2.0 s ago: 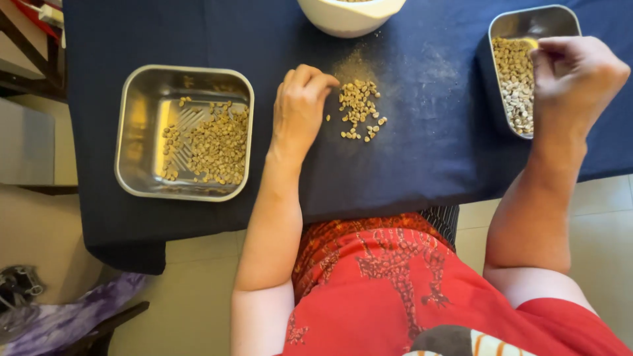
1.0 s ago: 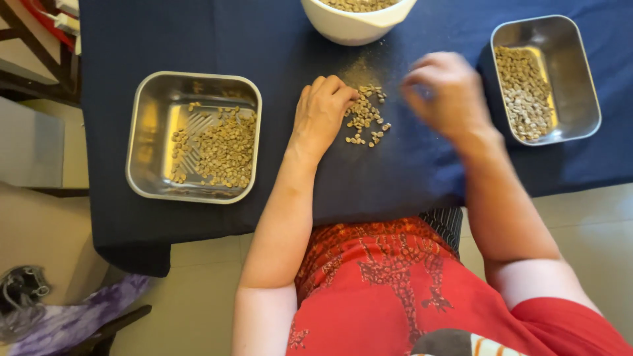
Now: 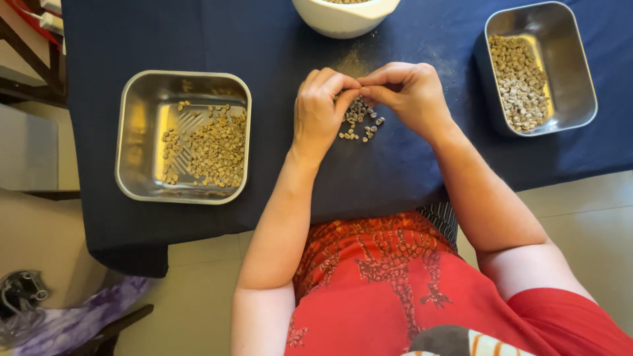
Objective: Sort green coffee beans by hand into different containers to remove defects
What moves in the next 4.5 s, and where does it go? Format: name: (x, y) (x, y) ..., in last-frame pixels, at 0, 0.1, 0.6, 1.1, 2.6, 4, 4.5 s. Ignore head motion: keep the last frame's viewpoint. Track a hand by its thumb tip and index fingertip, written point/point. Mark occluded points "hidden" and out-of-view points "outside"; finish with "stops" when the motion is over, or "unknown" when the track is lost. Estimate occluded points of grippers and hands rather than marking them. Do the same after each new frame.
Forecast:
green coffee bean: (360, 87) (360, 89) (514, 55) hidden hidden hidden hidden
green coffee bean: hidden hidden hidden (354, 84) (380, 85) hidden hidden
left hand: (360, 89)/(355, 87) (361, 90)/(355, 91) (343, 102)/(339, 101) (340, 85)/(344, 83) (382, 84)/(379, 80) (335, 88)/(331, 94) (345, 96)/(338, 92)
right hand: (357, 93)/(357, 84) (360, 93)/(360, 86) (516, 55)/(517, 51) (362, 92)/(363, 85) (381, 92)/(384, 78) (354, 94)/(351, 92) (367, 84)/(369, 83)

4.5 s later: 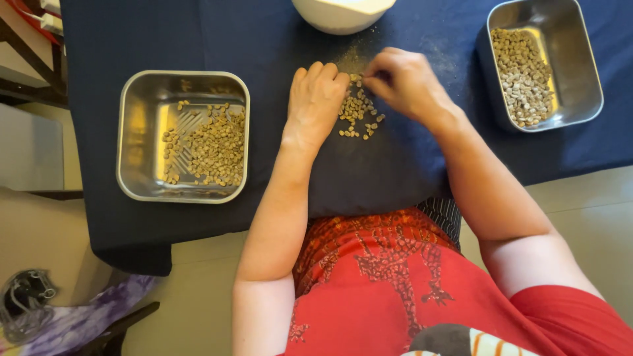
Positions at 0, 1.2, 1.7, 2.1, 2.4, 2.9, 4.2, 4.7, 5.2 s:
left hand: (346, 93)/(339, 88) (316, 89)/(319, 85) (316, 112)/(324, 93) (333, 117)/(330, 108) (343, 115)/(353, 100) (344, 125)/(340, 121) (338, 113)/(335, 111) (343, 124)/(336, 116) (340, 122)/(336, 118)
right hand: (368, 81)/(369, 80) (483, 43)/(484, 40) (408, 87)/(404, 75) (372, 110)/(374, 106) (371, 104)/(365, 94) (362, 124)/(362, 122) (359, 134)/(360, 131) (525, 55)/(517, 45) (366, 120)/(370, 123)

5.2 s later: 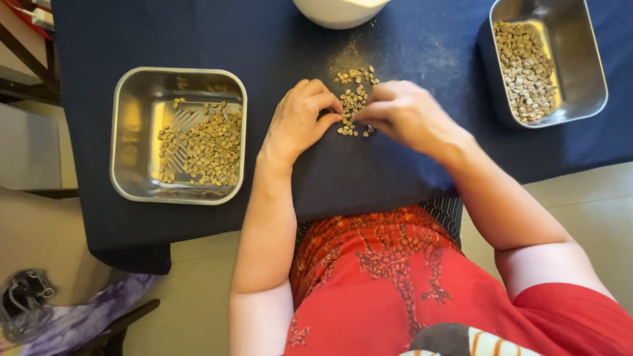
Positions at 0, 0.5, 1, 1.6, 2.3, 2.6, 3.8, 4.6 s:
left hand: (339, 119)/(334, 115) (341, 118)/(335, 113) (344, 116)/(342, 113) (342, 115)/(337, 112) (367, 138)/(363, 126) (362, 132)/(357, 129) (343, 106)/(342, 106) (337, 105)/(338, 104)
right hand: (365, 117)/(369, 120) (355, 118)/(363, 116) (530, 62)/(523, 56) (373, 136)/(374, 125) (533, 66)/(529, 66) (447, 94)/(449, 88) (363, 110)/(368, 112) (362, 130)/(366, 130)

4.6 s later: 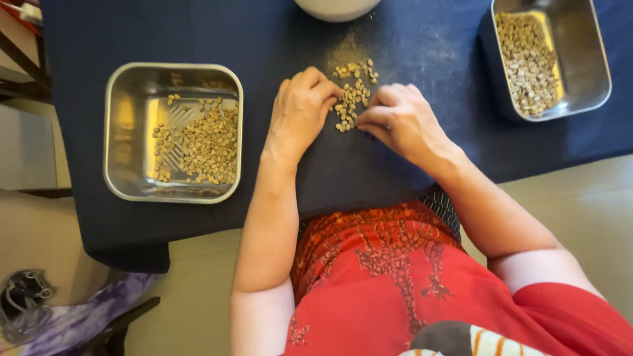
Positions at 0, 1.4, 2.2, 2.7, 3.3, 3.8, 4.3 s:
small pile of green coffee beans: (353, 96) (362, 94) (356, 96) (356, 100) (358, 107) (364, 106) (364, 106)
left hand: (336, 100)/(336, 99) (332, 91)/(358, 60) (333, 84)/(352, 56) (343, 91)/(356, 58) (347, 108)/(361, 78) (359, 107)/(353, 104) (356, 94)/(351, 100)
right hand: (361, 126)/(366, 125) (495, 47)/(496, 50) (365, 85)/(355, 78) (362, 90)/(363, 90) (367, 97)/(371, 95) (366, 98)/(374, 94) (364, 92)/(372, 89)

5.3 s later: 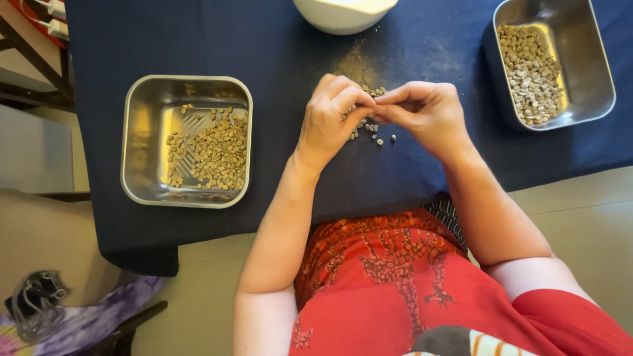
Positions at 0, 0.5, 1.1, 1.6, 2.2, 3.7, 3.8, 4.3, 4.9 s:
green coffee bean: (375, 105) (534, 63) hidden hidden hidden hidden hidden hidden hidden
left hand: (378, 107)/(370, 104) (355, 108)/(352, 111) (355, 103)/(352, 110) (357, 109)/(349, 105) (364, 98)/(358, 98) (341, 119)/(328, 111) (341, 118)/(331, 112) (348, 111)/(339, 108) (364, 123)/(350, 123)
right hand: (375, 111)/(376, 101) (544, 64)/(535, 57) (407, 105)/(410, 101) (379, 99)/(385, 95) (378, 95)/(387, 94) (538, 65)/(546, 48) (513, 68)/(517, 54) (385, 131)/(381, 119) (358, 128)/(363, 120)

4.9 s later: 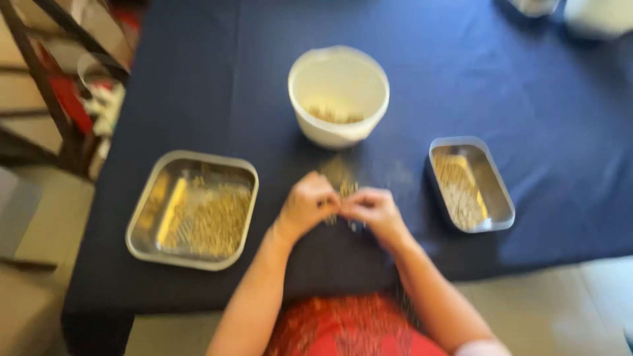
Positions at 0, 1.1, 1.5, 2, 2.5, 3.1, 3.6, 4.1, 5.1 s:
left hand: (345, 203)/(335, 202) (328, 185)/(326, 184) (322, 187)/(324, 185) (327, 193)/(328, 191) (324, 192)/(326, 189) (333, 195)/(327, 192) (337, 192)/(330, 191) (346, 183)/(342, 182) (333, 185)/(334, 182)
right hand: (341, 208)/(344, 202) (425, 169)/(427, 159) (354, 193)/(356, 187) (355, 189)/(356, 184) (346, 192)/(347, 189) (345, 196)/(349, 192) (346, 197)/(351, 194) (347, 185)/(348, 182) (373, 205)/(374, 200)

